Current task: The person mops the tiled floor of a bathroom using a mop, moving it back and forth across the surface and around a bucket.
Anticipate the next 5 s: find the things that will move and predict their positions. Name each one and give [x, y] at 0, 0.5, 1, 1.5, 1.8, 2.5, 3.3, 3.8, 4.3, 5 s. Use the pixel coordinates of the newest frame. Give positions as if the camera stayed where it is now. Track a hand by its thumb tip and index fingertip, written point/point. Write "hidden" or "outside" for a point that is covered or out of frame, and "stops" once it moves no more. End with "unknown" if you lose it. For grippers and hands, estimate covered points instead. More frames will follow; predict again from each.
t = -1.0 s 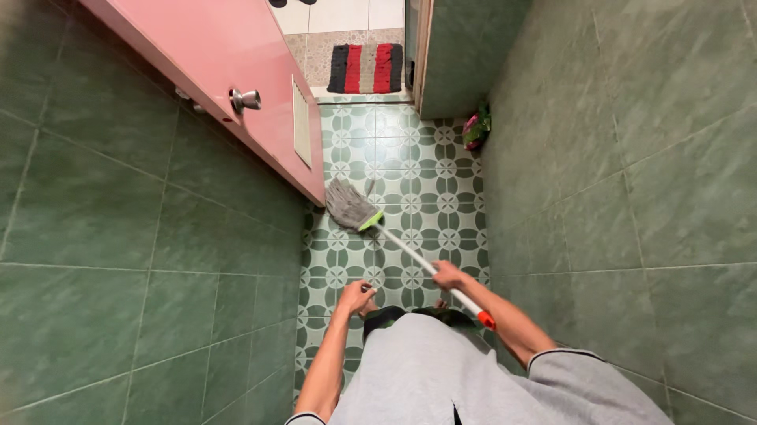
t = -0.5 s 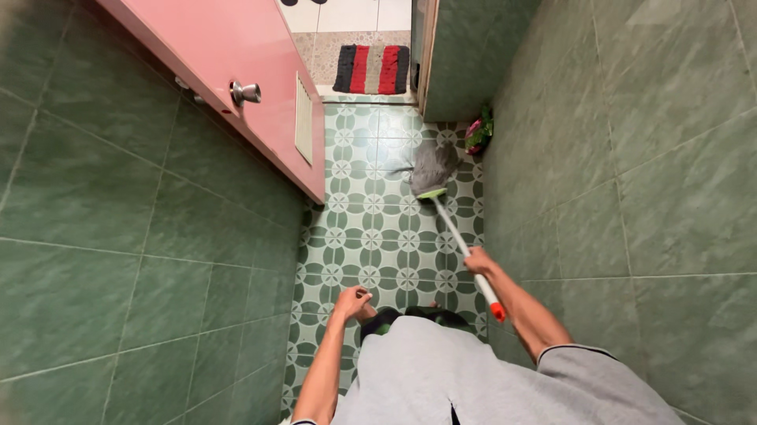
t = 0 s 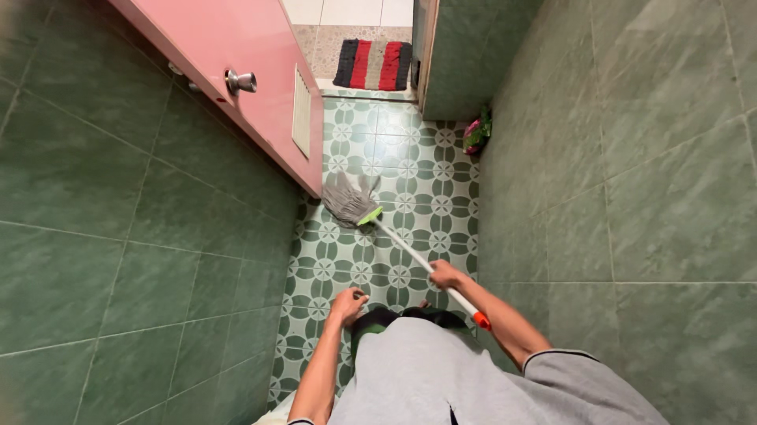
mop with grey strings and white handle: [396, 238] [440, 221] [376, 246] [432, 236] [400, 247] [390, 252] [360, 260] [315, 263] [356, 270] [322, 270]
left hand: [372, 294]/[367, 289] [364, 291]/[358, 286] [346, 304]/[341, 300] [333, 318]/[329, 313] [329, 322]/[325, 316] [340, 308]/[333, 309] [352, 295]/[356, 290] [306, 311]/[310, 311] [327, 325]/[329, 318] [310, 321]/[313, 317]
right hand: [428, 277]/[421, 269] [452, 257]/[450, 251] [404, 288]/[402, 276] [441, 271]/[437, 271] [413, 286]/[410, 282] [404, 290]/[401, 288] [392, 290]/[393, 276] [413, 283]/[417, 270] [410, 282]/[412, 270] [411, 296]/[414, 285]

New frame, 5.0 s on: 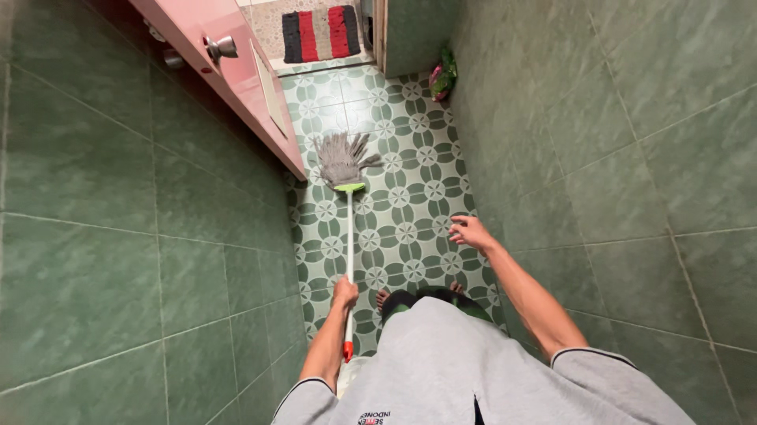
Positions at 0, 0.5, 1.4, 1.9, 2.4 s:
mop with grey strings and white handle: [350, 229] [388, 224] [419, 232] [417, 236] [375, 245]
left hand: [354, 280]/[354, 277] [384, 275]/[384, 269] [408, 292]/[406, 284] [410, 296]/[413, 287] [383, 297]/[383, 293]
right hand: [449, 223]/[446, 214] [466, 226]/[461, 215] [490, 226]/[484, 217] [500, 226]/[495, 215] [490, 230]/[486, 218]

